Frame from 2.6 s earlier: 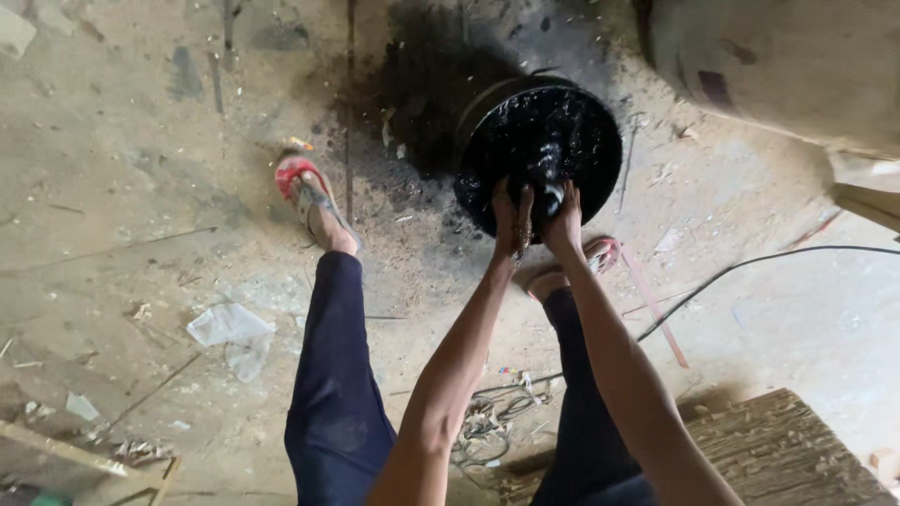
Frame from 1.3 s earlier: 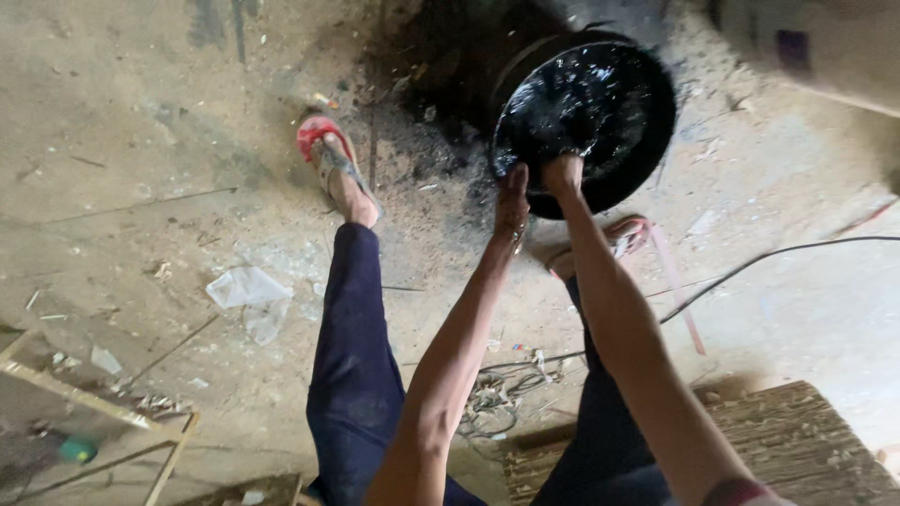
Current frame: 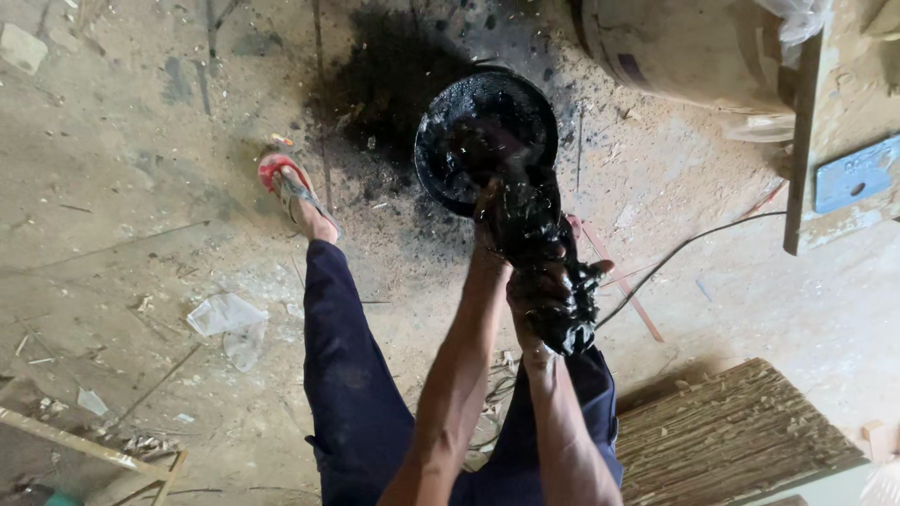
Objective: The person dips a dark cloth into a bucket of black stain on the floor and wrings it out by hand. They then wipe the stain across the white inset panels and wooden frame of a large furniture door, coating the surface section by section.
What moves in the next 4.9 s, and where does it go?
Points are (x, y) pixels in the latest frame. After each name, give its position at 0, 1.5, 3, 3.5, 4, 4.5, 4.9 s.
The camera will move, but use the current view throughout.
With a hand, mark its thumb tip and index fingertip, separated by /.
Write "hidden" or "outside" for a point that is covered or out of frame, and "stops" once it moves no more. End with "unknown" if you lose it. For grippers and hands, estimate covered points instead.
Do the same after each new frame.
dark stain-soaked cloth: (541, 253) (603, 310) outside hidden outside outside outside
left hand: (530, 178)/(532, 173) (607, 257)/(668, 203) unknown
right hand: (592, 262)/(570, 258) (615, 336)/(577, 306) (834, 455)/outside (569, 358)/(521, 268) outside outside outside

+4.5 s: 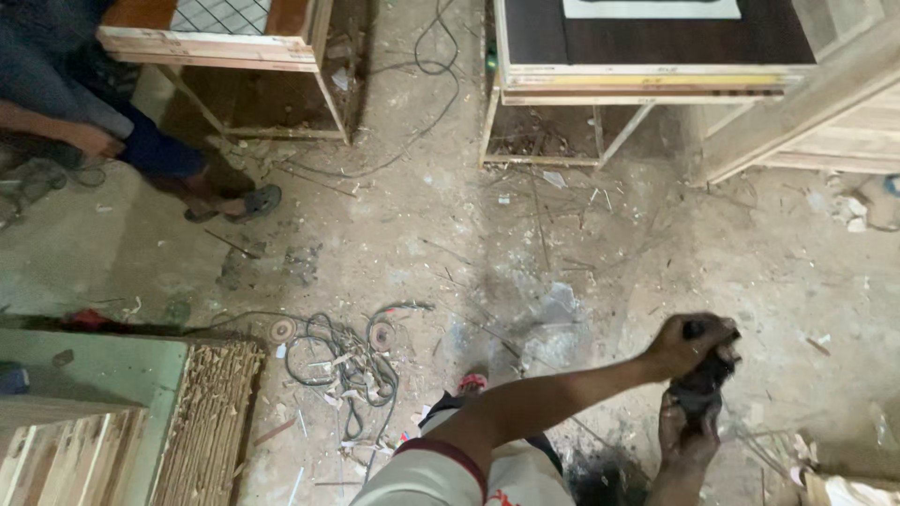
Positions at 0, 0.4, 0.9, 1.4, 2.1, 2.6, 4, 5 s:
dark stain-soaked cloth: (699, 377) (558, 199) (464, 78) outside outside outside outside (265, 26)
left hand: (739, 321)/(742, 332) (514, 190)/(512, 159) (481, 90)/(450, 67) outside outside outside outside (249, 24)/(221, 31)
right hand: (722, 399)/(716, 367) (603, 183)/(602, 170) (467, 71)/(467, 51) outside outside outside outside (271, 20)/(276, 20)

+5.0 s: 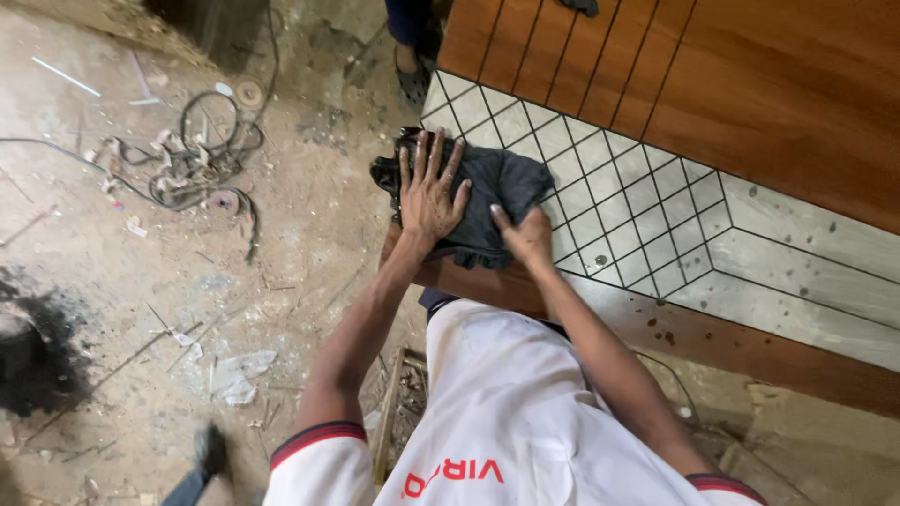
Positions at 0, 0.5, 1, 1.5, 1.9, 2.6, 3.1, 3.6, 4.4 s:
dark stain-soaked cloth: (475, 200) (594, 244) (774, 308) (818, 300) (836, 272) (793, 278) (654, 314) (471, 366) (22, 450)
left hand: (467, 182)/(457, 138) (593, 233)/(591, 191) (748, 285)/(767, 243) (775, 330)/(801, 265) (824, 285)/(851, 219) (763, 280)/(794, 239) (634, 340)/(620, 311) (524, 393)/(461, 351) outside
right hand: (494, 207)/(510, 208) (610, 263)/(625, 258) (784, 328)/(802, 312) (863, 315)/(878, 299) (879, 261)/(892, 248) (799, 296)/(844, 252) (674, 286)/(693, 260) (549, 407)/(488, 329) (139, 463)/(15, 391)

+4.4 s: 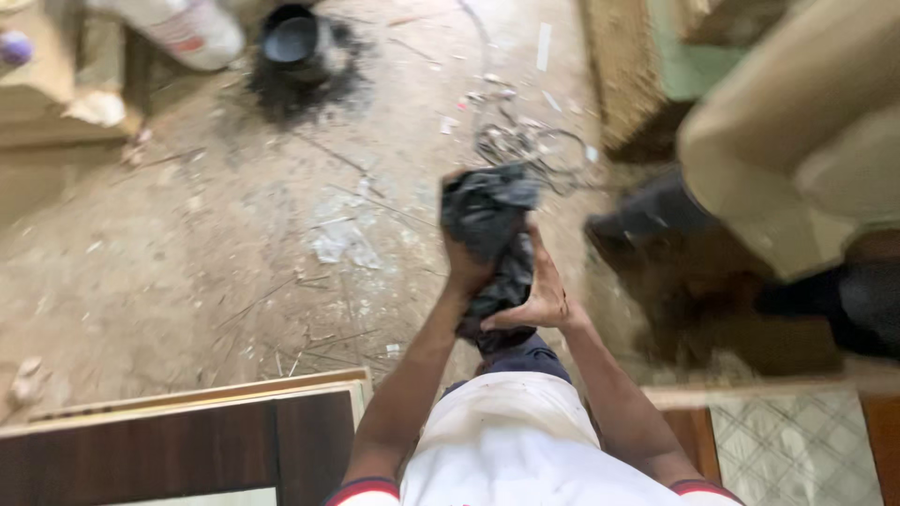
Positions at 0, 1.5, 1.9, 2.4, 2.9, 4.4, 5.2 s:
dark stain-soaked cloth: (495, 239) outside outside outside outside outside outside
left hand: (518, 214)/(496, 183) outside outside outside outside outside outside
right hand: (488, 319)/(519, 207) outside outside outside outside outside outside

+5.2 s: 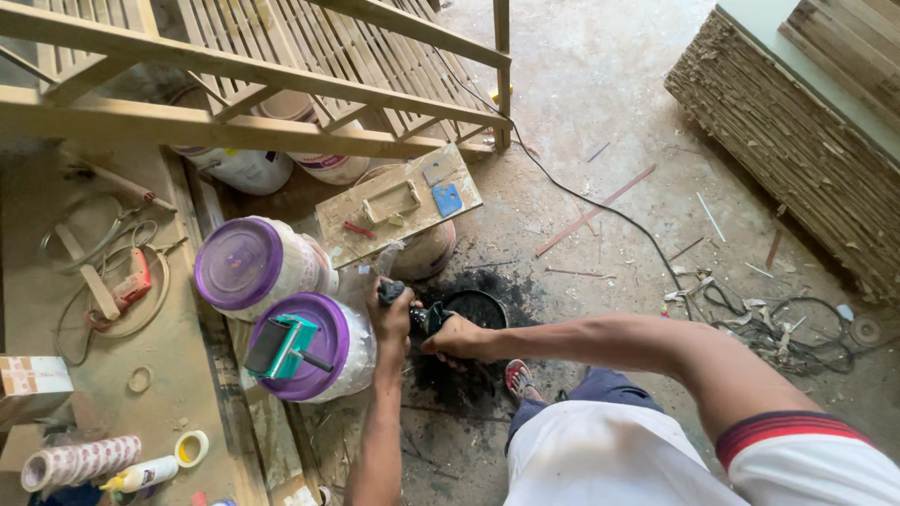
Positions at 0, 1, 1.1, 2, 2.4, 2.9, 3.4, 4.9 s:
dark stain-soaked cloth: (415, 315) (401, 303) (407, 302) (405, 290) (631, 294) outside outside hidden
left hand: (410, 288)/(399, 289) (384, 275)/(378, 296) (383, 274)/(381, 290) (366, 279)/(368, 286) (618, 265)/(611, 278) outside outside unknown
right hand: (424, 349)/(439, 350) (407, 320)/(397, 277) (408, 316)/(403, 273) (427, 298)/(441, 277) (625, 314)/(654, 293) outside outside unknown

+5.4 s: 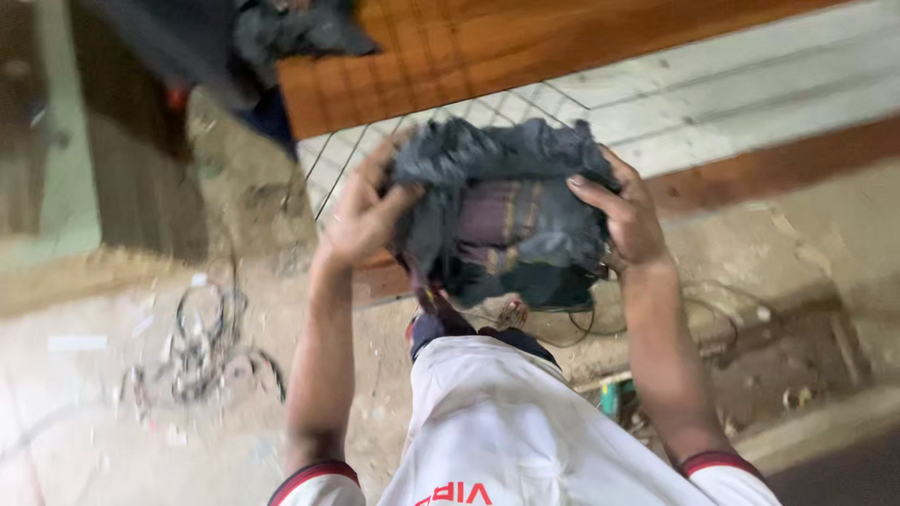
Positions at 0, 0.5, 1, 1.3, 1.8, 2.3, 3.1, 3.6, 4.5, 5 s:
dark stain-soaked cloth: (502, 214) (357, 194) (347, 201) (360, 213) (561, 170) (624, 139) (346, 158) (490, 125) (560, 30) (340, 249)
left hand: (418, 188)/(424, 138) (305, 163)/(257, 154) (360, 197)/(327, 176) (393, 201)/(360, 180) (583, 172)/(563, 144) (610, 138)/(587, 118) (355, 128)/(315, 111) (510, 112)/(477, 93) (525, 65)/(493, 35) (352, 233)/(297, 233)
right hand: (573, 186)/(567, 151) (382, 150)/(387, 163) (357, 194)/(367, 170) (408, 206)/(401, 183) (592, 179)/(604, 168) (625, 126)/(640, 103) (365, 135)/(370, 106) (531, 115)/(535, 98) (574, 57)/(560, 39) (388, 218)/(375, 217)

